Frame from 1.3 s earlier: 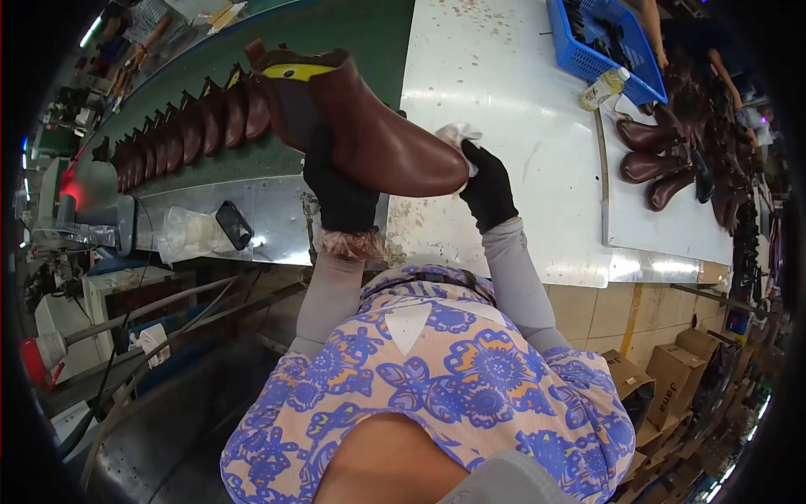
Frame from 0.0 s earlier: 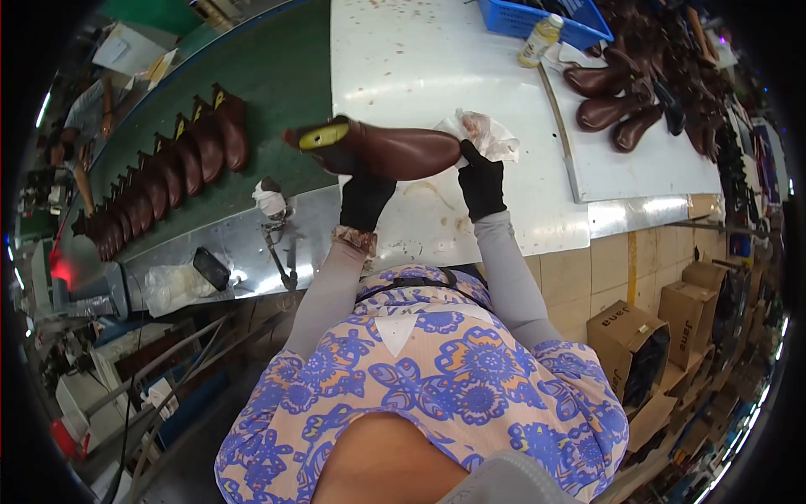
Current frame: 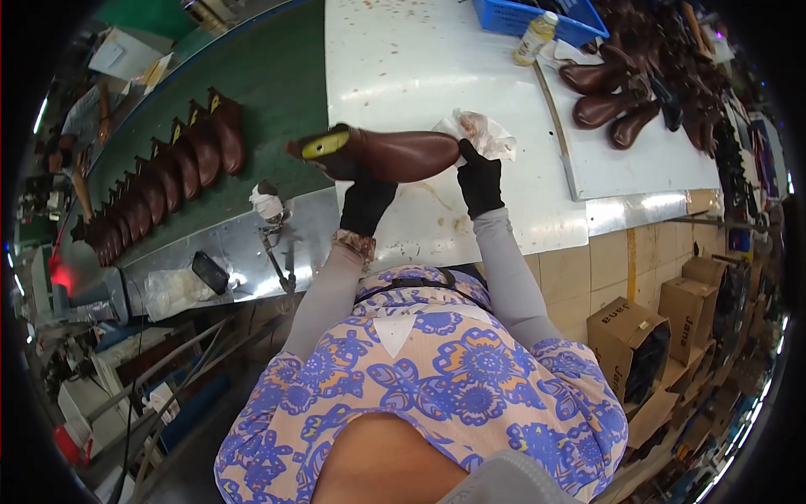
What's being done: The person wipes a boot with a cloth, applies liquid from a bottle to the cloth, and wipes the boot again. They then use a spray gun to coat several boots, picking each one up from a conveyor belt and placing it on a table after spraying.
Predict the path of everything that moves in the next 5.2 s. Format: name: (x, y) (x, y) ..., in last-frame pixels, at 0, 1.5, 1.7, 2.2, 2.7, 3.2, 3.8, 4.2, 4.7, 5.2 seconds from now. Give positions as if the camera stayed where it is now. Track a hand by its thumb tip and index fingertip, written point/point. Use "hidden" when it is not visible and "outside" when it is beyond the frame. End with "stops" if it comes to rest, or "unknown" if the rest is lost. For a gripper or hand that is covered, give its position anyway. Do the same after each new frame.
brown leather ankle boot: (382, 154) (429, 174) (429, 174) (429, 174) (429, 174) (429, 174) (429, 174) (429, 174) (405, 181) (408, 180)
stained white cloth: (484, 135) (489, 173) (586, 70) (543, 14) (485, 150) (504, 77) (520, 1) (525, 30) (439, 144) (456, 165)
plastic bottle of yellowish liquid: (535, 38) (535, 38) (535, 38) (528, 40) (474, 117) (478, 182) (507, 47) stops
left hand: (394, 172)/(381, 153) (481, 156)/(470, 145) (457, 148)/(431, 109) (444, 141)/(428, 108) (495, 127)/(478, 65) (492, 173)/(497, 137) (388, 168)/(353, 124) (398, 204)/(381, 154) (400, 198)/(386, 165) (397, 197)/(384, 167)
right hand: (456, 149)/(457, 135) (497, 171)/(500, 153) (588, 79)/(591, 66) (538, 24)/(542, 15) (476, 147)/(482, 121) (470, 173)/(469, 155) (521, 22)/(524, 2) (525, 46)/(529, 30) (443, 167)/(436, 148) (451, 184)/(453, 161)

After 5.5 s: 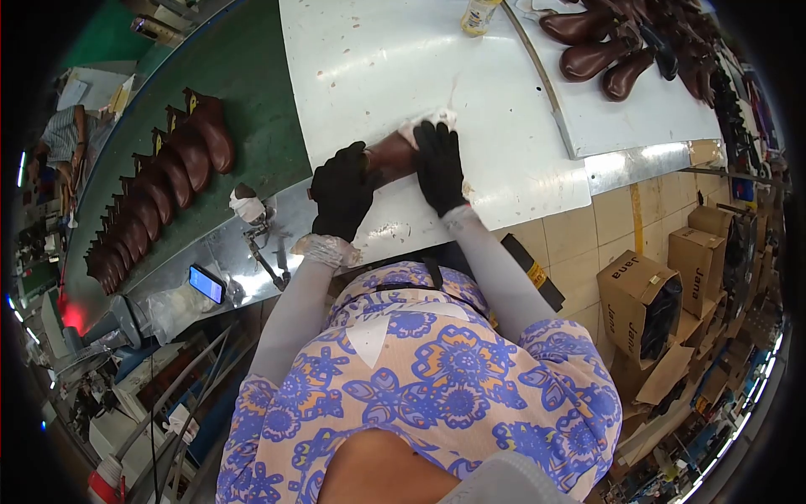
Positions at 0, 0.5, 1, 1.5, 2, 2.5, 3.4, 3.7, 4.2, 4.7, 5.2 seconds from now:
brown leather ankle boot: (387, 159) (397, 157) (400, 147) (399, 159) (400, 150) (408, 148) (420, 129) (414, 140) stops
stained white cloth: (426, 125) (419, 120) (419, 162) (406, 115) (445, 119) (468, 125) (504, 135) (485, 113) (437, 114) (488, 103) (442, 136)
left hand: (380, 175)/(364, 147) (368, 174)/(362, 166) (369, 170)/(361, 161) (368, 170)/(361, 164) (372, 166)/(362, 163) (378, 159)/(371, 162) (397, 140)/(394, 141) (398, 157)/(384, 146) (404, 162)/(386, 137) stops
right hand: (420, 155)/(419, 131) (424, 134)/(426, 115) (430, 175)/(424, 157) (415, 116)/(411, 113) (436, 130)/(443, 113) (412, 190)/(407, 181) (504, 131)/(500, 127) (488, 114)/(488, 103) (446, 125)/(438, 107) (487, 118)/(485, 101) (448, 167)/(440, 148)

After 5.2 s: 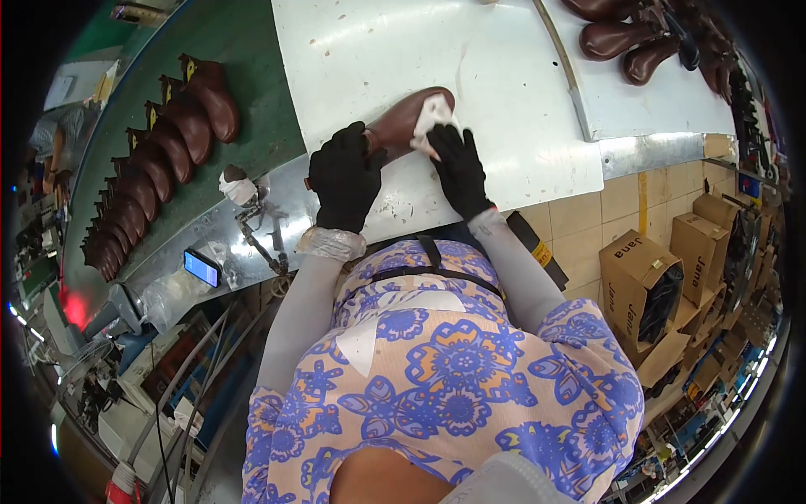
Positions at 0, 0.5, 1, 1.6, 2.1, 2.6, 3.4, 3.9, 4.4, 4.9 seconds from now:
brown leather ankle boot: (397, 127) (401, 126) (394, 130) (401, 128) (397, 131) (403, 126) (400, 128) (394, 131) (352, 172) (204, 266)
stained white cloth: (433, 122) (465, 63) (402, 73) (439, 149) (418, 91) (491, 108) (442, 185) (428, 178) (530, 153) (625, 156)
left hand: (384, 154)/(363, 125) (381, 154)/(365, 128) (385, 152)/(365, 126) (387, 155)/(366, 126) (385, 155)/(366, 127) (385, 153)/(366, 127) (382, 154)/(365, 128) (385, 157)/(365, 131) (341, 210)/(309, 187) (218, 284)/(201, 290)
right hand: (439, 156)/(430, 136) (466, 64)/(467, 57) (419, 92)/(417, 85) (464, 163)/(456, 147) (431, 104)/(426, 80) (482, 128)/(480, 108) (442, 153)/(442, 138) (438, 153)/(431, 128) (544, 116)/(561, 102) (488, 84)/(501, 67)

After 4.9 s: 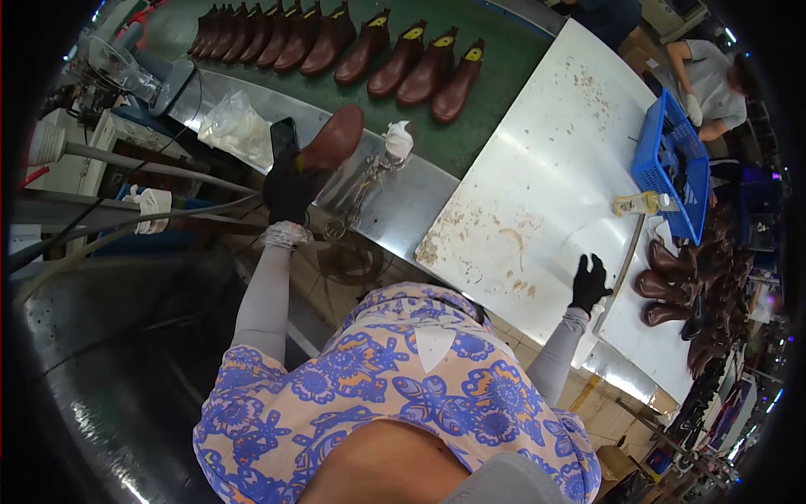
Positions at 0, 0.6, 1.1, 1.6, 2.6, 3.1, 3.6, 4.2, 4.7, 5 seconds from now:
stained white cloth: (642, 328) (688, 362) (688, 362) (688, 362) (643, 239) hidden hidden hidden hidden hidden
brown leather ankle boot: (458, 84) (458, 84) (462, 91) (415, 88) (245, 291) (244, 329) (232, 414) (190, 445) (179, 445) (182, 445)
spray gun with cloth-wrapped cup: (380, 164) (380, 164) (380, 164) (380, 164) (380, 164) (380, 164) (390, 159) (319, 208) (241, 435) (245, 418)
left hand: (330, 170)/(308, 154) (312, 215)/(282, 198) (350, 291)/(323, 277) (445, 180)/(427, 122) (274, 299)/(286, 272) (255, 335)/(263, 305) (232, 423)/(222, 389) (205, 495)/(172, 468) stops
right hand: (581, 255)/(593, 253) (482, 58)/(464, 41) (485, 62)/(468, 57) (517, 117)/(537, 32) (627, 244)/(636, 234) (528, 246)/(520, 251) (373, 172)/(380, 161) (340, 236)/(331, 230) (287, 429)/(270, 426) (292, 414)/(276, 408)

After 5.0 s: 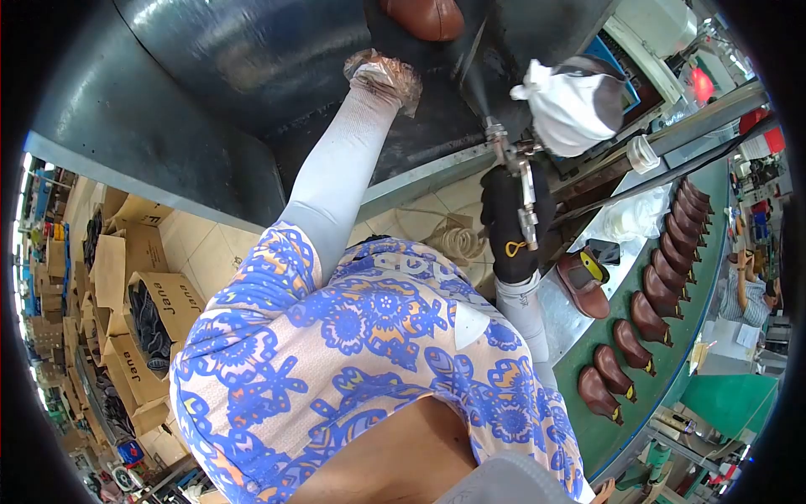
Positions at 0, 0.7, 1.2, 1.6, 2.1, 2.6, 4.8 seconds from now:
brown leather ankle boot: (422, 15) (426, 21) (429, 27) (429, 29) (450, 30) (436, 123) (454, 6)
spray gun with cloth-wrapped cup: (535, 149) (544, 165) (542, 159) (549, 159) (589, 66) (573, 29) (591, 145)
left hand: outside outside (379, 3)/outside (382, 7)/outside (415, 23)/(451, 11) (443, 126)/(453, 121) outside
right hand: (489, 179)/(500, 168) (497, 196)/(506, 191) (494, 195)/(508, 187) (509, 193)/(518, 192) (541, 83)/(542, 77) (531, 47)/(536, 39) (544, 163)/(545, 168)

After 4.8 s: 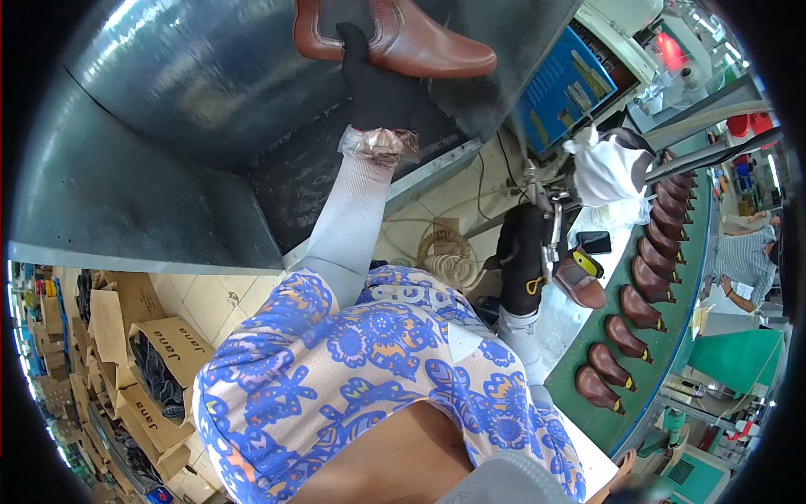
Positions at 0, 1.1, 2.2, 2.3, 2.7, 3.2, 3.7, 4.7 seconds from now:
brown leather ankle boot: (393, 38) (369, 86) (382, 42) (385, 36) (407, 20) (461, 5) (544, 66) (586, 400)
spray gun with cloth-wrapped cup: (567, 195) (541, 202) (531, 182) (519, 189) (543, 185) (546, 193) (621, 291) (569, 447)
left hand: (341, 30)/(375, 8) (328, 27)/(374, 9) outside outside outside outside (522, 14)/(548, 27) (602, 397)/(588, 412)
right hand: (514, 214)/(516, 219) (528, 239)/(538, 206) (512, 221)/(527, 208) (505, 227)/(520, 215) (511, 219)/(529, 208) (513, 220)/(533, 215) (591, 291)/(584, 284) (566, 437)/(567, 431)

